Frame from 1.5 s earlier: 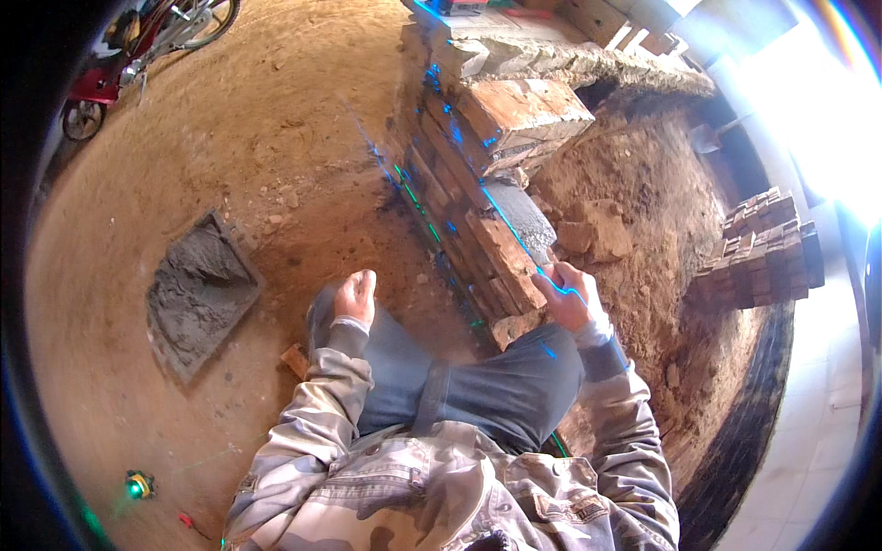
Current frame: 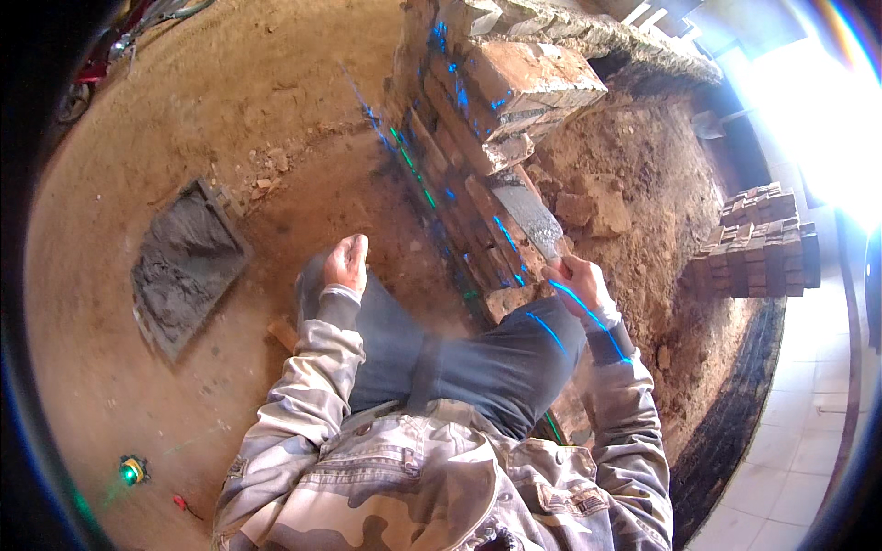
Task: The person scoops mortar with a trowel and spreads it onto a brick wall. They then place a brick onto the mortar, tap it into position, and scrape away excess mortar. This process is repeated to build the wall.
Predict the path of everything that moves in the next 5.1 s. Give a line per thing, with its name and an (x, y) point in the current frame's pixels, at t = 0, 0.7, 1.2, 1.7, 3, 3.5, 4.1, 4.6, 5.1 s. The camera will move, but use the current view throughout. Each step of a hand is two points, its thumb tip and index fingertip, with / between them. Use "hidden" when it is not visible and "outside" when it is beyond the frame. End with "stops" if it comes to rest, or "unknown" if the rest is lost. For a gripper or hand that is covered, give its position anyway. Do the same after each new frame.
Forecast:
steel brick trowel with wooden handle: (533, 222) (546, 230) (258, 178) (257, 263) (338, 130) (506, 104) (191, 253) (196, 265) (214, 237)
left hand: (362, 238)/(361, 238) (366, 242)/(365, 241) (358, 348)/(355, 358) (327, 402)/(328, 401) (427, 358)/(420, 354) (440, 393)/(436, 385) (445, 386)/(444, 377) (441, 426)/(444, 413) (407, 430)/(412, 403)
right hand: (548, 272)/(564, 279) (549, 297)/(569, 303) (294, 242)/(297, 236) (277, 278)/(291, 297) (380, 241)/(372, 224) (449, 299)/(417, 270) (255, 292)/(264, 280) (225, 272)/(244, 264) (242, 235)/(255, 221)

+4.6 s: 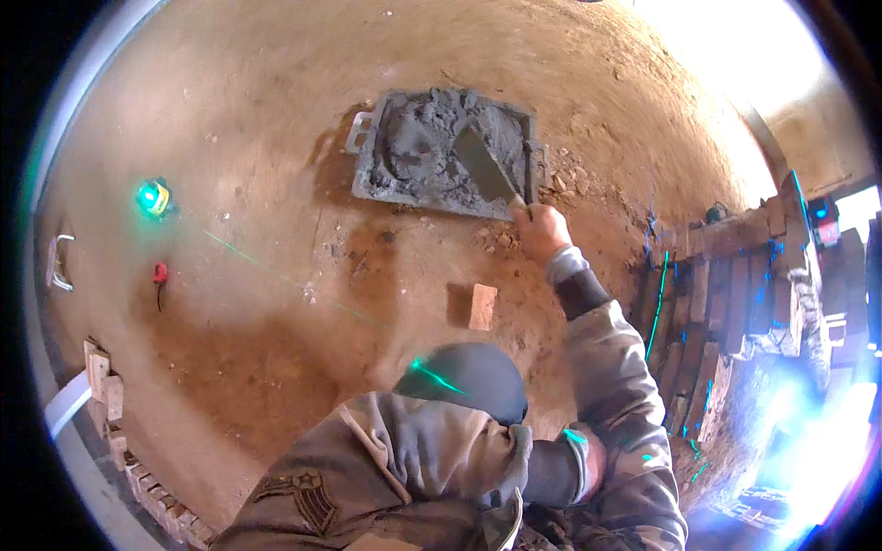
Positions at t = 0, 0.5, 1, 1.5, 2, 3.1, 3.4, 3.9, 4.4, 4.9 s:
steel brick trowel with wooden handle: (491, 171) (502, 169) (497, 188) (487, 178) (577, 213) (743, 411) (719, 393) (729, 424) (720, 452) (690, 445)
left hand: (571, 488)/(573, 479) (561, 474)/(573, 455) (547, 481)/(557, 469) (542, 476)/(542, 468) (571, 462)/(570, 453) (580, 471)/(602, 448) (575, 473)/(596, 451) (585, 479)/(600, 455) (588, 487)/(609, 467) (567, 537)/(597, 489)
right hand: (515, 208)/(526, 221) (536, 199)/(545, 202) (507, 211)/(518, 230) (500, 202)/(502, 226) (589, 249)/(578, 278) (722, 453)/(732, 442) (710, 444)/(717, 431) (736, 461)/(737, 450) (722, 493)/(727, 480) (663, 469)/(648, 473)

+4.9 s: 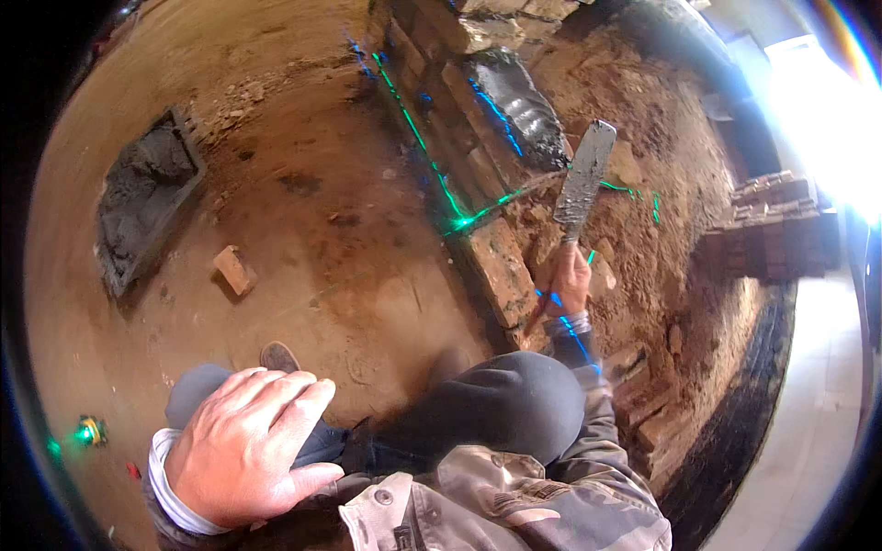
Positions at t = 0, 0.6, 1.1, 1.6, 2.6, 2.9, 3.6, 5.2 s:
steel brick trowel with wooden handle: (582, 190) (570, 206) (520, 241) (455, 137) (444, 180) (510, 182) (464, 128) (420, 179)
left hand: (337, 480)/(315, 392) (389, 416)/(376, 340) (358, 409)/(356, 335) (298, 427)/(287, 348) (303, 422)/(295, 343) (303, 422)/(295, 345) (295, 411)/(290, 334) (306, 409)/(314, 349)
right hand: (570, 244)/(556, 262) (566, 258)/(554, 279) (504, 294)/(496, 306) (430, 185)/(422, 196) (426, 227)/(421, 239) (463, 228)/(441, 237) (447, 181)/(444, 201) (428, 234)/(440, 249)

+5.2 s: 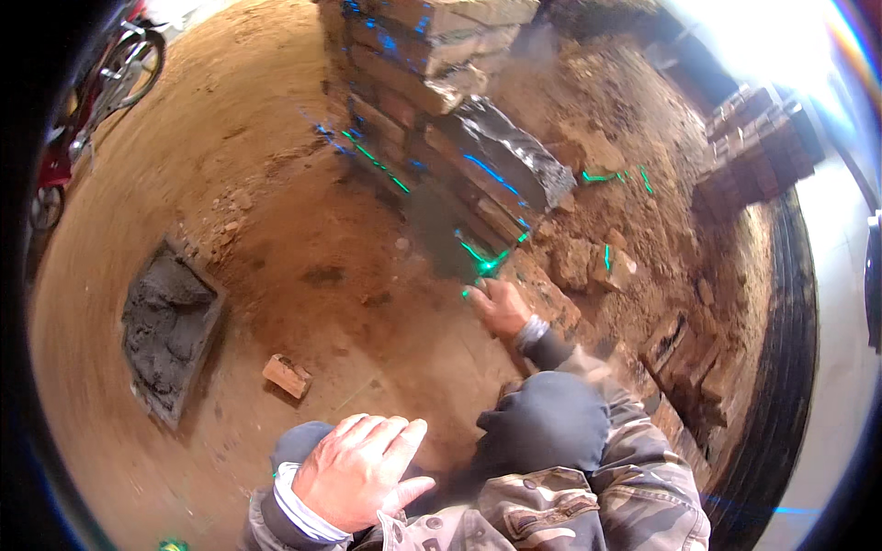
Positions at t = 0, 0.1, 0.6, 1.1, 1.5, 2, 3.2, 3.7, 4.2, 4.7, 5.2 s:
steel brick trowel with wooden handle: (442, 241) (481, 261) (708, 323) (710, 354) (697, 340) (730, 232) (663, 269) (651, 295) (689, 274) (670, 284) (663, 292)
reddish clay brick: hidden hidden (712, 350) (712, 350) (690, 343) (689, 269) (587, 325) (608, 308) (637, 294) (653, 292) (639, 275)
left hand: (427, 482)/(418, 429) (427, 473)/(432, 439) (432, 406)/(423, 400) (472, 371)/(457, 352) (527, 367)/(510, 344) (672, 300)/(619, 269) (558, 280)/(580, 293) (556, 273)/(592, 280) (599, 325)/(586, 276) (609, 339)/(592, 270) (587, 246)/(623, 264)
right hand: (467, 289)/(481, 298) (519, 303)/(526, 304) (699, 350)/(707, 357) (690, 365)/(698, 379) (702, 349)/(696, 349) (682, 303)/(688, 295) (667, 315)/(668, 326) (657, 337)/(654, 346) (685, 324)/(675, 324) (668, 333)/(662, 341) (662, 335)/(657, 341)

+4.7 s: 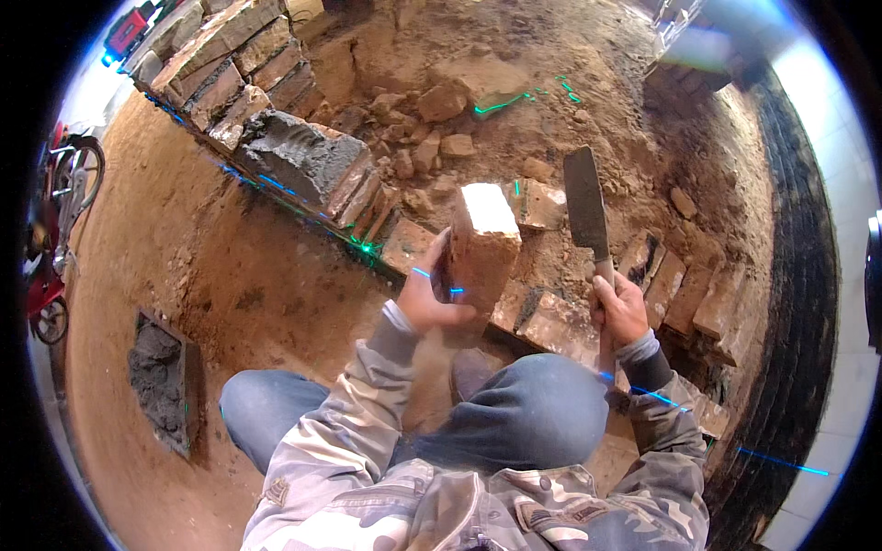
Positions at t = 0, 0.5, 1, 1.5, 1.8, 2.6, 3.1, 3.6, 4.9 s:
steel brick trowel with wooden handle: (588, 214) (581, 226) (585, 204) (542, 205) (698, 130) (587, 187) (584, 199) (565, 222) (511, 102)
reddish clay brick: (484, 251) (461, 234) (475, 269) (483, 287) (474, 292) (515, 220) (533, 245) (510, 271) (430, 172)
left hand: (472, 313)/(455, 228) (423, 207)/(495, 209) (447, 256)/(483, 262) (456, 266)/(485, 257) (457, 276)/(487, 272) (506, 256)/(485, 225) (509, 261)/(502, 233) (493, 283)/(485, 251) (389, 137)/(390, 139)
right hand: (597, 278)/(593, 289) (590, 283)/(586, 290) (619, 265)/(612, 266) (605, 246)/(609, 248) (653, 219)/(644, 233) (624, 253)/(630, 254) (622, 245)/(626, 240) (597, 261)/(604, 257) (525, 190)/(516, 182)

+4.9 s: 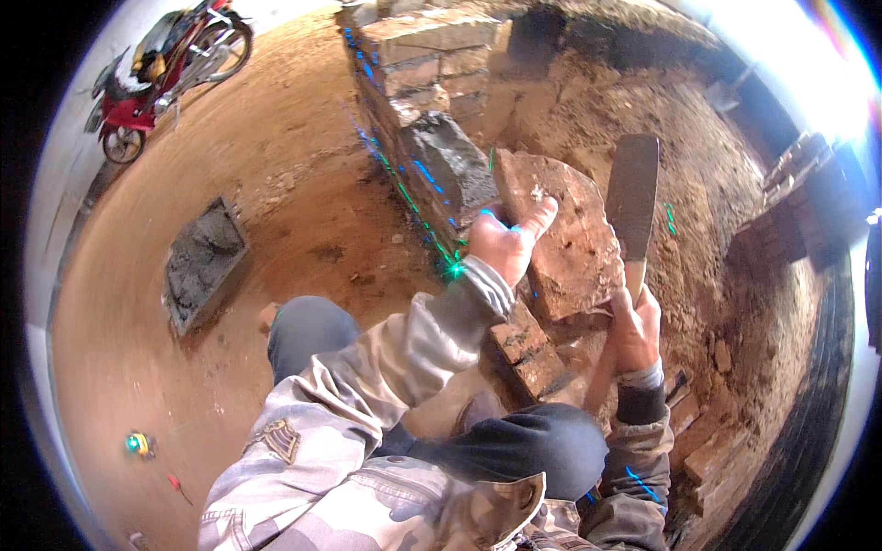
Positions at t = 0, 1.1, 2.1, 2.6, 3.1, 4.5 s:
steel brick trowel with wooden handle: (633, 214) (529, 129) (530, 115) (459, 109) (461, 126) (489, 146)
reddish clay brick: (562, 237) (473, 157) (468, 159) (457, 170) (458, 175) (451, 160)
left hand: (547, 197)/(542, 197) (455, 134)/(419, 162) (470, 207)/(470, 253) (475, 208)/(473, 247) (469, 208)/(460, 252) (456, 187)/(421, 166)
right hand: (615, 283)/(609, 274) (522, 164)/(530, 189) (569, 174)/(570, 190) (512, 163)/(509, 154) (516, 178)/(515, 172) (555, 188)/(546, 207)

